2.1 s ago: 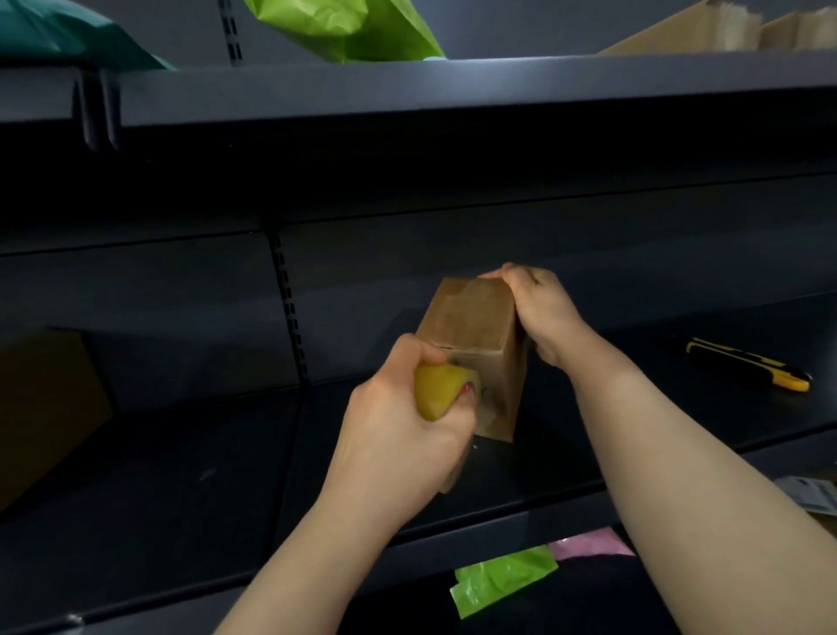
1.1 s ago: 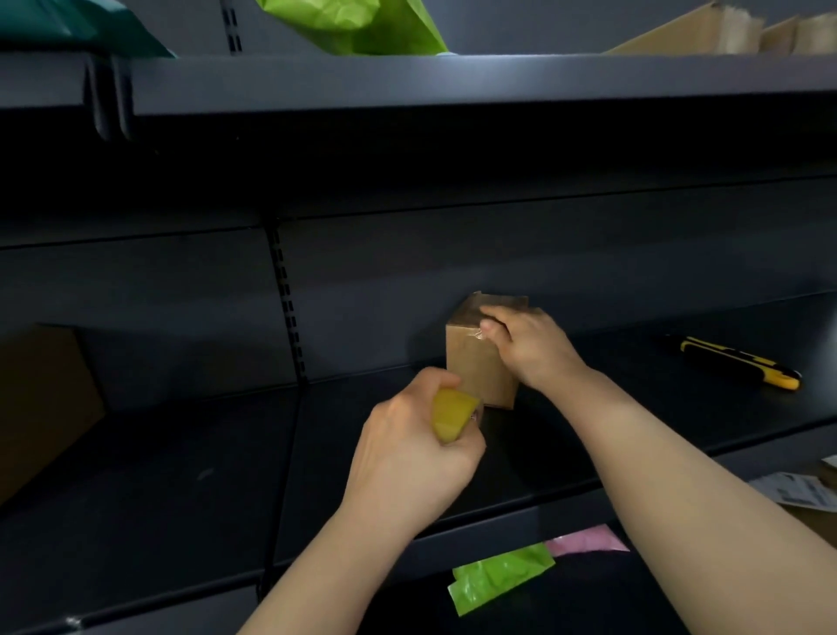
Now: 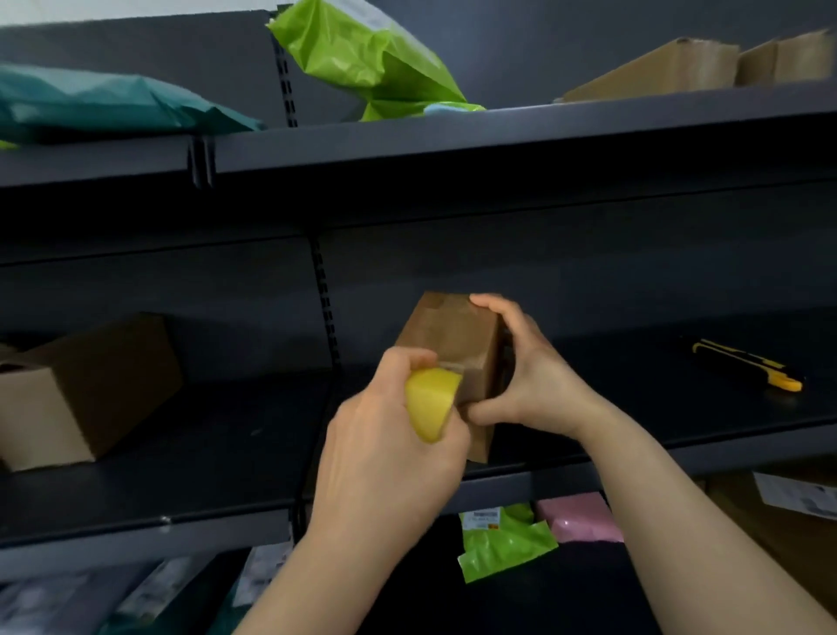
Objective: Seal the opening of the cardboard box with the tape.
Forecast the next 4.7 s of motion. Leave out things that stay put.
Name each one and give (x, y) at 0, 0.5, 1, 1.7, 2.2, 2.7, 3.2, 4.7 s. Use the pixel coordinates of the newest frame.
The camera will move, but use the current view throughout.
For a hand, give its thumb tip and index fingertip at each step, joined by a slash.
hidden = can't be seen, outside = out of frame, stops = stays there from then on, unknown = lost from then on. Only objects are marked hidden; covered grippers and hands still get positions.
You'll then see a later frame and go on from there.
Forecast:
small brown cardboard box: (458, 364) (448, 381) (446, 383) (447, 385) (467, 371) (465, 361) (468, 361) (479, 418)
yellow tape roll with red core: (434, 416) (445, 441) (444, 439) (430, 463) (454, 466) (471, 507) (484, 507) (478, 572)
left hand: (469, 400)/(449, 361) (469, 422)/(456, 376) (475, 430)/(450, 358) (466, 448)/(440, 394) (487, 450)/(463, 405) (502, 500)/(475, 427) (509, 500)/(478, 419) (515, 583)/(488, 488)
right hand: (463, 412)/(471, 294) (457, 405)/(458, 304) (443, 321)/(424, 306) (429, 319)/(430, 303) (449, 285)/(464, 311) (459, 274)/(460, 292) (445, 314)/(461, 302) (447, 392)/(432, 351)

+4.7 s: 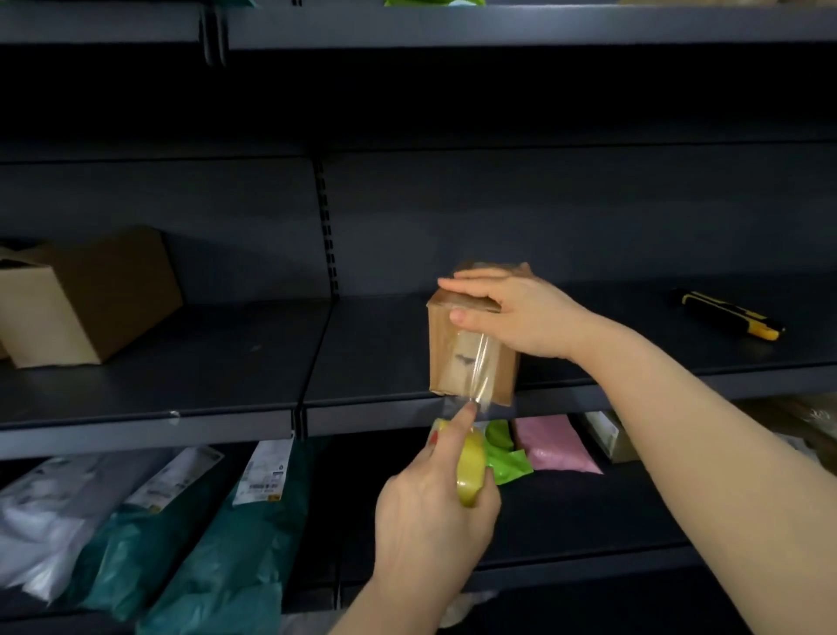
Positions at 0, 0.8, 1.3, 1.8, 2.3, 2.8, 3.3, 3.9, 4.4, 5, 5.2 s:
small brown cardboard box: (476, 336) (486, 298) (489, 283) (491, 288) (488, 314) (493, 309) (499, 293) (518, 297) (501, 321) (500, 340) (494, 341)
yellow tape roll with red core: (466, 465) (484, 407) (491, 386) (501, 337) (482, 371) (485, 383) (494, 360) (495, 412) (495, 387) (444, 347) (445, 325)
left hand: (497, 476)/(480, 396) (512, 402)/(494, 331) (522, 378)/(498, 309) (538, 320)/(511, 267) (516, 362)/(495, 289) (517, 382)/(501, 324) (519, 355)/(508, 296) (516, 404)/(515, 316) (509, 371)/(515, 302) (474, 304)/(476, 275) (471, 274)/(479, 254)
right hand: (448, 309)/(435, 273) (486, 242)/(483, 240) (484, 224)/(470, 235) (489, 218)/(486, 235) (452, 236)/(456, 222) (455, 256)/(472, 234) (473, 211)/(470, 212) (539, 217)/(536, 235) (478, 251)/(459, 283) (508, 262)/(477, 261) (505, 265)/(479, 249)

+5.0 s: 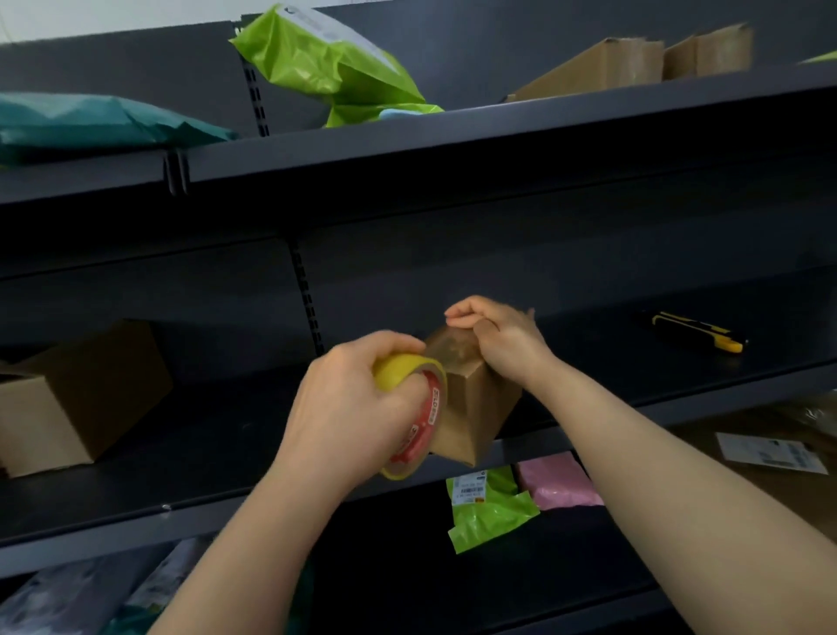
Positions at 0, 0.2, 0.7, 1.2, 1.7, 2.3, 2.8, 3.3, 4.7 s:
small brown cardboard box: (476, 390) (470, 393) (459, 397) (457, 399) (449, 402) (446, 397) (443, 390) (446, 385) (462, 373)
yellow tape roll with red core: (409, 415) (409, 393) (403, 358) (387, 466) (380, 495) (418, 473) (433, 511) (443, 526) (425, 386)
left hand: (431, 371)/(432, 343) (427, 343)/(433, 323) (425, 314)/(429, 281) (420, 413)/(426, 385) (412, 441)/(421, 416) (448, 474)/(441, 408) (463, 504)/(436, 458) (482, 514)/(437, 472) (458, 364)/(434, 338)
right hand: (473, 316)/(444, 318) (469, 320)/(444, 307) (445, 321)/(429, 312) (443, 344)/(417, 337) (439, 352)/(419, 357) (441, 395)/(416, 351) (443, 371)/(419, 353) (444, 398)/(438, 351) (478, 271)/(474, 287)

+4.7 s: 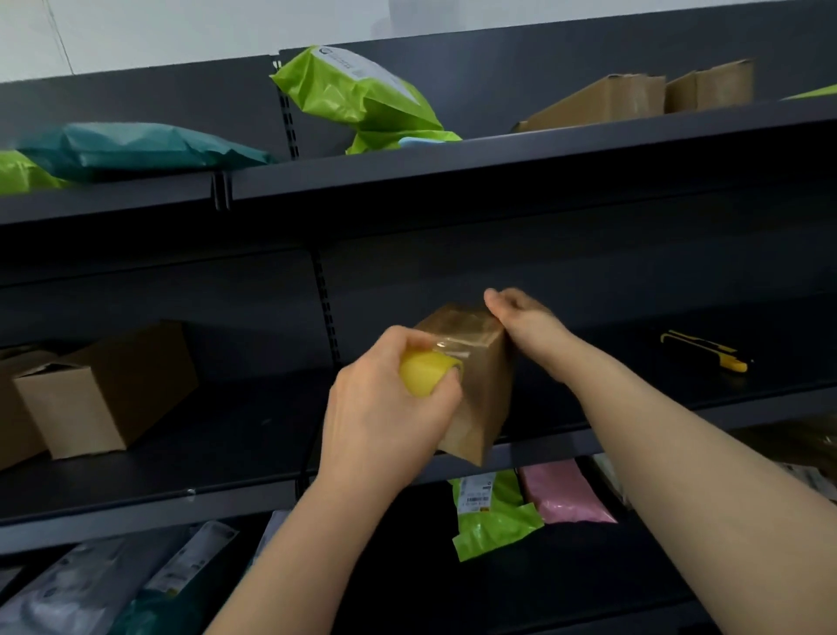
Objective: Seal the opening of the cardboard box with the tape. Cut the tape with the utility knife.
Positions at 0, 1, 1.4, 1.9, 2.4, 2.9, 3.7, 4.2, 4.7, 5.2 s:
small brown cardboard box: (468, 380) (460, 374) (483, 353) (470, 356) (472, 358) (467, 381) (467, 379) (484, 369) stops
yellow tape roll with red core: (430, 386) (417, 425) (430, 481) (438, 482) (415, 500) (421, 469) (425, 467) (454, 440) (462, 436) (449, 441)
yellow and black utility knife: (705, 351) (705, 351) (705, 351) (705, 351) (705, 351) (705, 351) (705, 351) (705, 351) (702, 345) (641, 359)
left hand: (461, 367)/(440, 343) (437, 388)/(427, 351) (460, 463)/(450, 426) (450, 458)/(460, 409) (443, 449)/(462, 417) (453, 423)/(471, 398) (455, 426)/(466, 397) (488, 404)/(494, 381) (494, 398)/(504, 382) (496, 405)/(492, 386)
right hand: (486, 285)/(482, 300) (452, 352)/(473, 297) (503, 301)/(511, 321) (484, 305)/(491, 325) (484, 303)/(503, 307) (484, 310)/(491, 319) (479, 314)/(469, 306) (670, 368)/(701, 341) (681, 367)/(708, 349) (642, 404)/(635, 382)

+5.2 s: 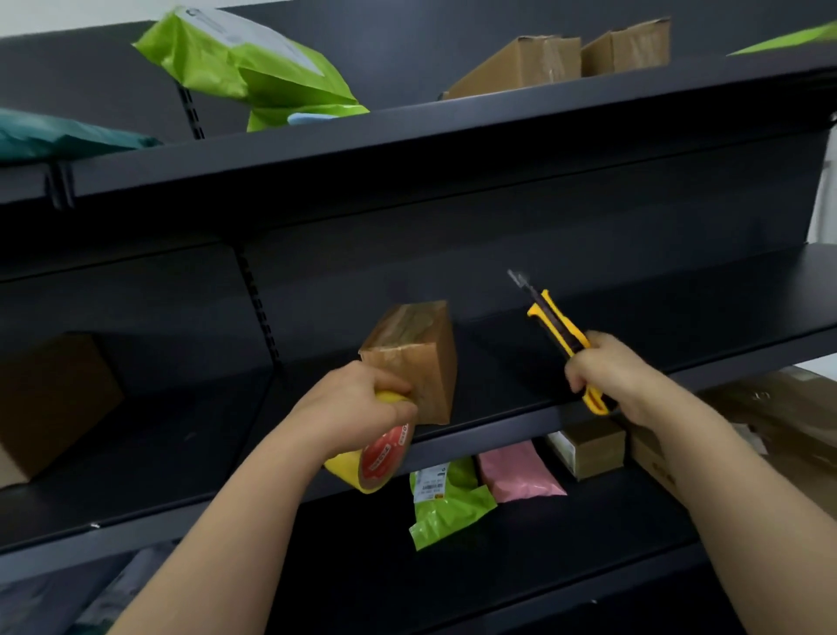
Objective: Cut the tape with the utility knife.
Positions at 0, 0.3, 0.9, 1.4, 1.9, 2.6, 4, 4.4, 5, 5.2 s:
yellow tape roll with red core: (373, 444) (345, 454) (307, 472) (284, 476) (281, 475) (299, 468) (329, 460) (330, 560) (296, 409) (270, 418)
yellow and black utility knife: (566, 340) (484, 410) (446, 455) (417, 427) (405, 420) (517, 434) (542, 378) stops
left hand: (419, 401)/(419, 380) (408, 407)/(388, 370) (383, 420)/(376, 368) (368, 418)/(369, 359) (373, 419)/(371, 361) (375, 414)/(375, 361) (405, 421)/(395, 396) (409, 509)/(399, 483) (352, 396)/(324, 326) (356, 419)/(341, 364)
right hand: (572, 384)/(567, 363) (474, 403)/(483, 414) (448, 439)/(451, 415) (424, 416)/(408, 392) (421, 416)/(415, 411) (492, 422)/(490, 429) (395, 383)/(384, 336) (406, 378)/(399, 333) (398, 418)/(400, 335) (407, 360)/(398, 336)

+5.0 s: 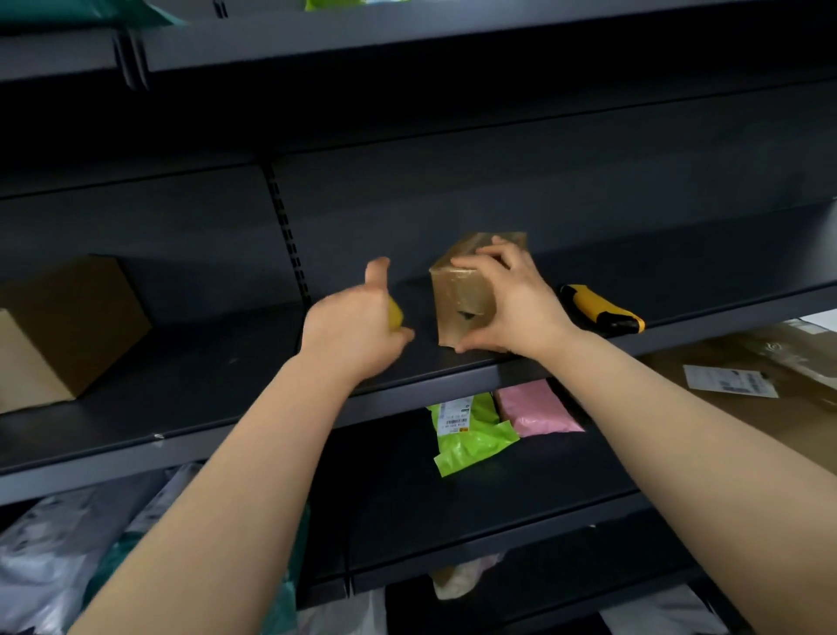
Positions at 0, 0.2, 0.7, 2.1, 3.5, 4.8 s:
small brown cardboard box: (476, 292) (470, 294) (468, 307) (453, 348) (447, 309) (449, 311)
yellow tape roll with red core: (390, 317) (343, 334) (332, 340) stops
left hand: (411, 321)/(382, 249) (406, 347)/(388, 294) (494, 304)/(464, 267) (444, 277)/(439, 266) (449, 249)/(424, 269) (450, 292)/(428, 280)
right hand: (453, 345)/(455, 264) (465, 288)/(454, 264) (491, 260)/(476, 253) (468, 390)/(470, 284) (431, 350)/(472, 257) (455, 275)/(466, 271)

